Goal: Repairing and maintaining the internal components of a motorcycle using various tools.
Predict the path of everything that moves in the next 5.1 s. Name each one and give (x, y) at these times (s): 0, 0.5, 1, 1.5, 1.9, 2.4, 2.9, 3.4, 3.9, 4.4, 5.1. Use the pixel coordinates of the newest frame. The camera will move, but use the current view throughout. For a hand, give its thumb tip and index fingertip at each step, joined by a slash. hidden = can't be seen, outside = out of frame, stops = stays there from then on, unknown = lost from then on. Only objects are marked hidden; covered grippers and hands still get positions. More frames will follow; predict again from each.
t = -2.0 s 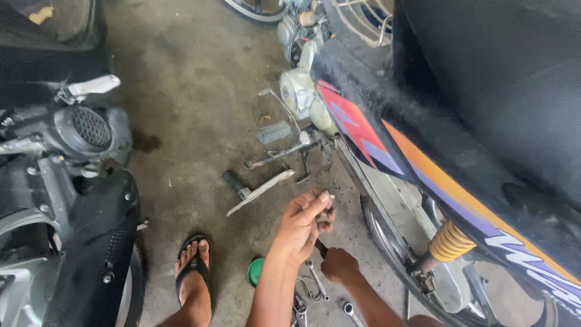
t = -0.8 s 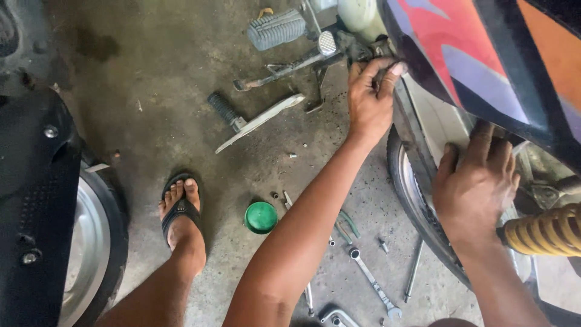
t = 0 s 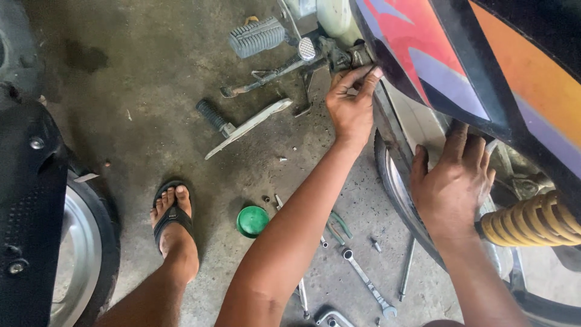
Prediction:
left hand: (377, 74)/(374, 69) (372, 73)/(370, 71) (299, 208)/(301, 201) (309, 189)/(312, 188) (365, 86)/(361, 75) (375, 82)/(373, 71) (372, 82)/(371, 73) (372, 80)/(374, 71) stops
right hand: (422, 152)/(465, 120) (424, 150)/(465, 121) (349, 194)/(357, 180) (376, 165)/(383, 167) (424, 140)/(445, 122) (423, 142)/(440, 123) (421, 143)/(441, 120) (417, 145)/(437, 128) (412, 143)/(433, 131) (411, 143)/(434, 131) (410, 144)/(436, 125)

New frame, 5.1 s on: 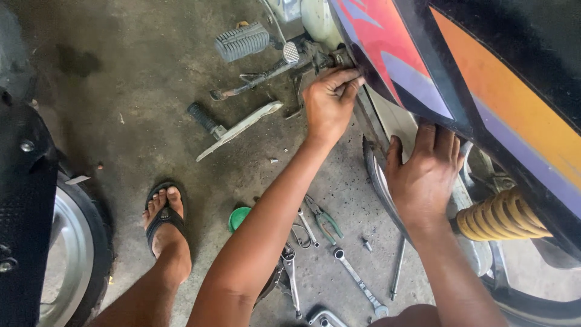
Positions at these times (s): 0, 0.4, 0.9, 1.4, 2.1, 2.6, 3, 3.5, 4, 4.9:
small silver wrench: (308, 228) (308, 228) (308, 228) (308, 228) (308, 228) (308, 228) (311, 199) (314, 170) (369, 125) (377, 99)
right hand: (395, 143)/(419, 124) (394, 144)/(416, 132) (393, 143)/(417, 130) (394, 142)/(416, 132) (401, 141)/(421, 125) (319, 187)/(313, 191) (315, 227)/(318, 226) (309, 177)/(310, 176) (359, 146)/(352, 142) (385, 111)/(387, 115)

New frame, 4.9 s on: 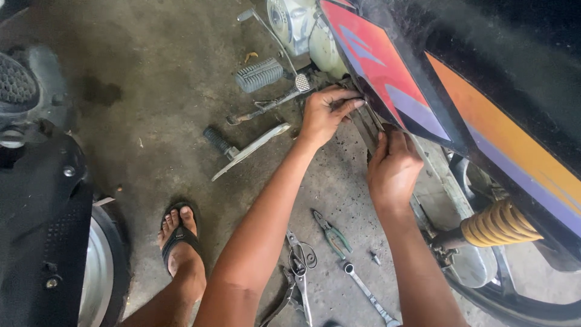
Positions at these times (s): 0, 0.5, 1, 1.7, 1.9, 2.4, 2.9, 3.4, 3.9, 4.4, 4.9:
small silver wrench: (375, 119) (376, 125) (364, 129) (374, 131) (363, 132) (377, 126) (362, 130) (374, 129) (361, 126) (381, 132) (363, 132)
right hand: (383, 130)/(384, 134) (387, 137)/(394, 140) (355, 154)/(360, 161) (380, 150)/(389, 166) (352, 160)/(359, 168) (397, 138)/(402, 148) (351, 156)/(355, 160) (394, 141)/(397, 146) (347, 156)/(353, 161) (392, 144)/(398, 152) (357, 161)/(356, 167)

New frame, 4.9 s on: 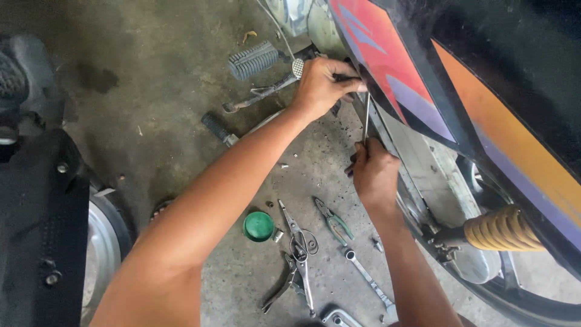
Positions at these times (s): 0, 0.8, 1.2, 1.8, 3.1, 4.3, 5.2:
right hand: (360, 147)/(359, 154) (388, 144)/(385, 144) (361, 145)/(358, 143) (360, 143)/(359, 143) (377, 144)/(386, 145) (389, 141)/(386, 142) (372, 141)/(368, 150)

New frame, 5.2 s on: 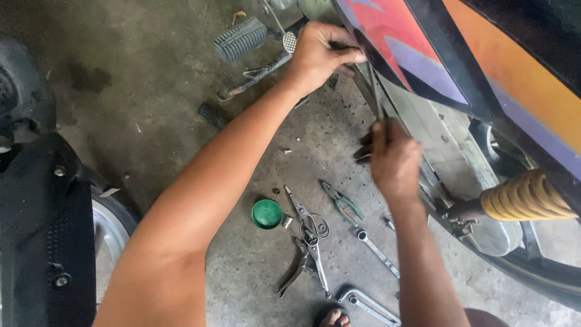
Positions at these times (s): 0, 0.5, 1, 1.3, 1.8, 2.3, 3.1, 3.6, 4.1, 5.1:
small silver wrench: (375, 91) (381, 89) (366, 91) (371, 87) (368, 90) (386, 85) (382, 79) (364, 86) (388, 86) (382, 87)
right hand: (375, 122)/(372, 132) (402, 124)/(396, 119) (359, 123)/(356, 130) (375, 125)/(371, 122) (361, 124)/(358, 127) (416, 99)/(410, 104) (407, 100)/(401, 110) (355, 120)/(353, 123) (409, 109)/(402, 114) (400, 115)/(395, 121)

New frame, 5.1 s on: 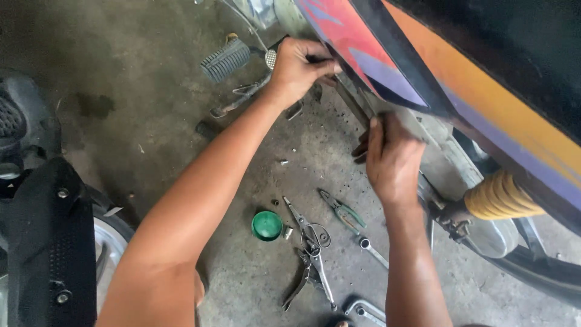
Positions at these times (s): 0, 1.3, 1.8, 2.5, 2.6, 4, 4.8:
small silver wrench: (358, 96) (345, 96) (359, 94) (360, 85) (364, 90) (355, 93) (355, 90)
right hand: (378, 122)/(375, 128) (342, 132)/(340, 138) (372, 120)/(367, 133) (378, 102)/(381, 109) (377, 114)/(376, 119) (368, 121)/(365, 125) (372, 115)/(375, 115)

